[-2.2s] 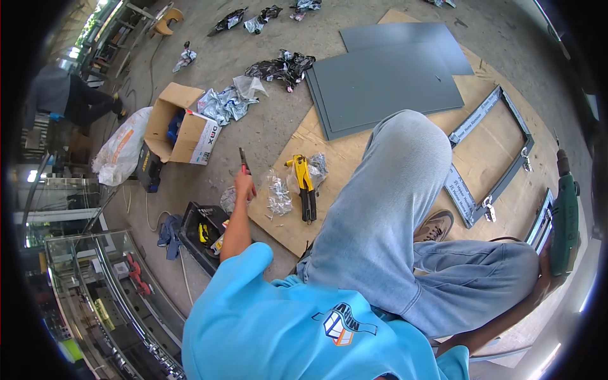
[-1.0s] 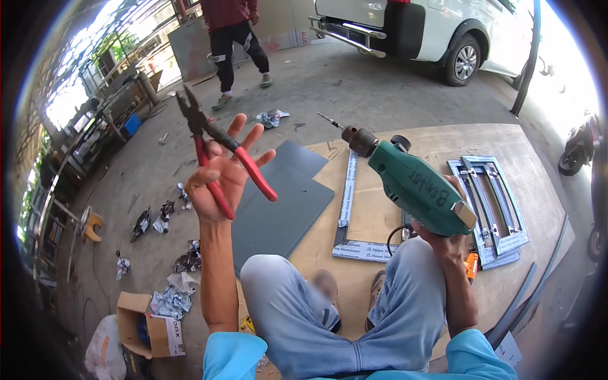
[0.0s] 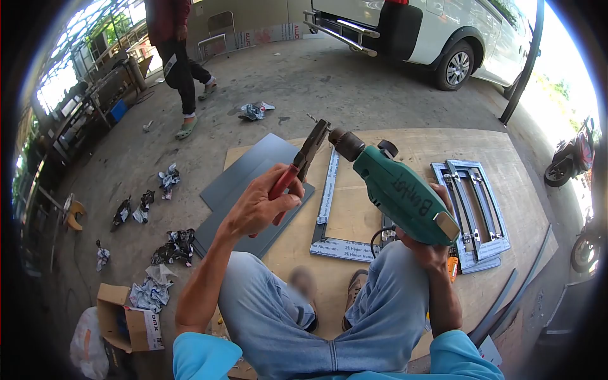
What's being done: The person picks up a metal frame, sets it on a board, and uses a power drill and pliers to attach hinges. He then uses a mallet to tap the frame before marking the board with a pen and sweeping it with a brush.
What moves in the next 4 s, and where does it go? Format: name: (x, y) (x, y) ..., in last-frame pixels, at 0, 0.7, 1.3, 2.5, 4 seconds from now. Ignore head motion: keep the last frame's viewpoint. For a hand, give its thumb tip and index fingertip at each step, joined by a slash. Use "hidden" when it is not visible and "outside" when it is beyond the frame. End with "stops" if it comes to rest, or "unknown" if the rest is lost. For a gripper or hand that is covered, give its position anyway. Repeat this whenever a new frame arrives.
red-handled pliers: (297, 167) (298, 164) (263, 158) (183, 335) hidden
green corded power drill: (399, 190) (395, 194) (396, 190) (426, 200) (423, 256)
left hand: (297, 199)/(298, 191) (305, 186)/(299, 191) (275, 166)/(275, 176) (190, 337)/(185, 339) (373, 249)/(379, 243)
right hand: (401, 234)/(427, 185) (401, 237)/(422, 188) (404, 230)/(421, 180) (432, 231)/(447, 196) (428, 270)/(434, 252)

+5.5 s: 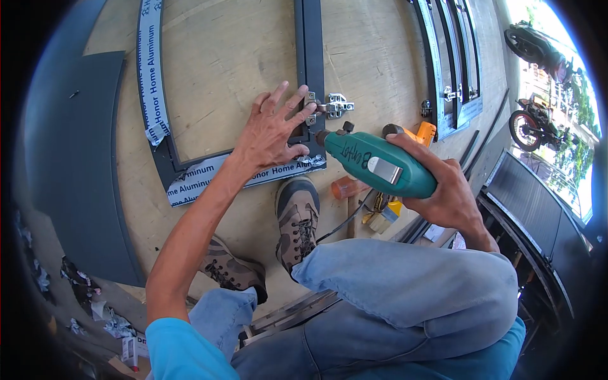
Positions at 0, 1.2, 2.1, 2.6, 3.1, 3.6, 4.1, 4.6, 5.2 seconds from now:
green corded power drill: (378, 163) (359, 178) (353, 178) (349, 179) (347, 184) (349, 178) (353, 171) (356, 177) (359, 158)
dark aluminum frame with hinges and printed tape: (233, 81) (228, 75) (226, 77) (222, 78) (219, 79) (222, 82) stops
right hand: (405, 201)/(392, 141) (400, 210)/(358, 150) (396, 206)/(352, 149) (399, 204)/(344, 151) (394, 207)/(340, 159) (395, 202)/(345, 153) (393, 192)/(344, 148) (395, 198)/(353, 147) (405, 187)/(352, 139)

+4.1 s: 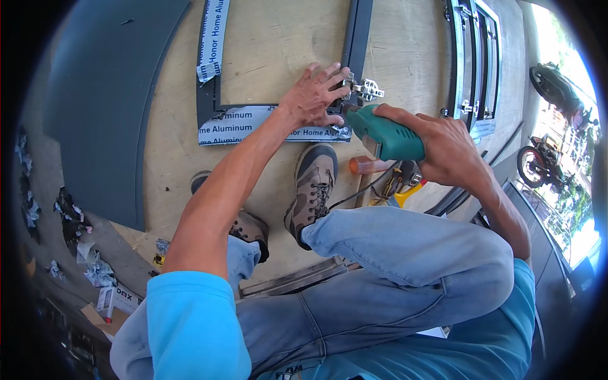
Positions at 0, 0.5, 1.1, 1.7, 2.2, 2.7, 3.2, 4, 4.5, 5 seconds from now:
green corded power drill: (386, 134) (386, 140) (391, 126) (408, 139) (405, 134) (413, 127) (422, 127) (395, 139) (402, 136) (395, 137)
dark aluminum frame with hinges and printed tape: (281, 43) (278, 43) (281, 44) (282, 50) (284, 53) (282, 53) stops
right hand: (414, 159)/(383, 112) (415, 165)/(390, 114) (423, 159)/(389, 109) (425, 183)/(423, 123) (421, 172)/(418, 119) (431, 168)/(426, 120) (439, 163)/(425, 136) (418, 173)/(406, 123) (424, 175)/(414, 123) (416, 168)/(407, 119)

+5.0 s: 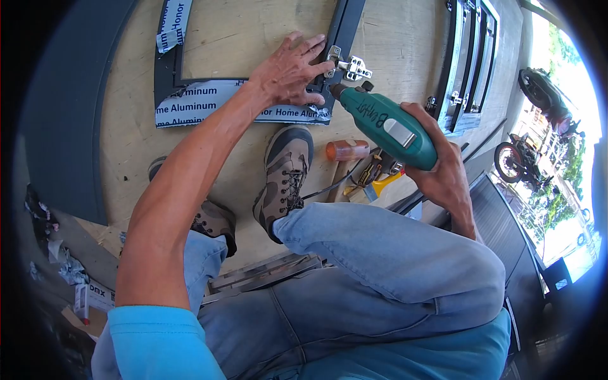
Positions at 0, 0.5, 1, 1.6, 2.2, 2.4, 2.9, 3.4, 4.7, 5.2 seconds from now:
green corded power drill: (389, 126) (390, 119) (384, 125) (376, 130) (392, 116) (394, 115) (393, 117) (385, 125) (333, 59) (175, 80)
dark aluminum frame with hinges and printed tape: (257, 23) (259, 20) (256, 31) (254, 44) (259, 32) (260, 30) (263, 27) (266, 24) (258, 14) (252, 10)
right hand: (408, 164)/(405, 107) (411, 150)/(401, 91) (373, 173)/(385, 101) (367, 179)/(372, 102) (390, 160)/(405, 94) (390, 159)/(406, 96) (402, 162)/(406, 100) (402, 163)/(395, 105) (390, 127)/(366, 14) (248, 118)/(167, 33)

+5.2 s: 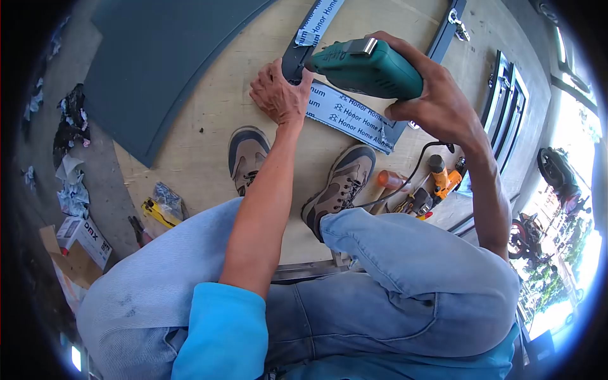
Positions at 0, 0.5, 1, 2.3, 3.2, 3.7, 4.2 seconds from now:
green corded power drill: (368, 68) (362, 63) (322, 51) (317, 74) (313, 76) (315, 67) (327, 62)
right hand: (400, 110)/(377, 42) (393, 108)/(369, 39) (375, 73)/(311, 27) (362, 89)/(309, 46) (354, 99)/(317, 50) (350, 86)/(313, 41) (366, 96)/(323, 36)

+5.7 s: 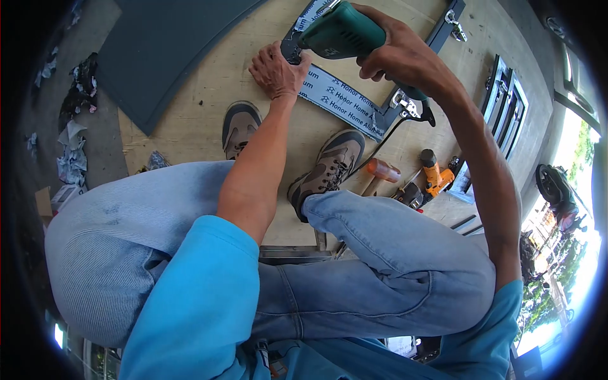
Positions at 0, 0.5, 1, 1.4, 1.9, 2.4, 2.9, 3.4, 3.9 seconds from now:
green corded power drill: (344, 34) (304, 49) (452, 85) (452, 173) (423, 269) (415, 245) stops
dark aluminum frame with hinges and printed tape: (378, 40) (378, 40) (367, 43) (365, 39) (384, 35) (380, 29) (376, 33) (378, 36) (441, 24)
orange mallet with wooden handle: (379, 177) (379, 177) (379, 177) (379, 177) (379, 177) (379, 177) (381, 179) (399, 168) (425, 110)
left hand: (302, 55)/(278, 44) (299, 58)/(278, 45) (303, 54)/(279, 43) (305, 53)/(277, 40) (278, 54)/(252, 46) (277, 45)/(245, 32) (334, 17)/outside (338, 14)/(316, 10) (385, 9)/(364, 2)
right hand: (371, 72)/(351, 15) (346, 74)/(311, 28) (463, 136)/(469, 69) (443, 204)/(461, 163) (394, 279)/(421, 262) (389, 253)/(407, 240) (347, 229)/(362, 221) (384, 196)/(391, 196) (419, 160)/(434, 146)

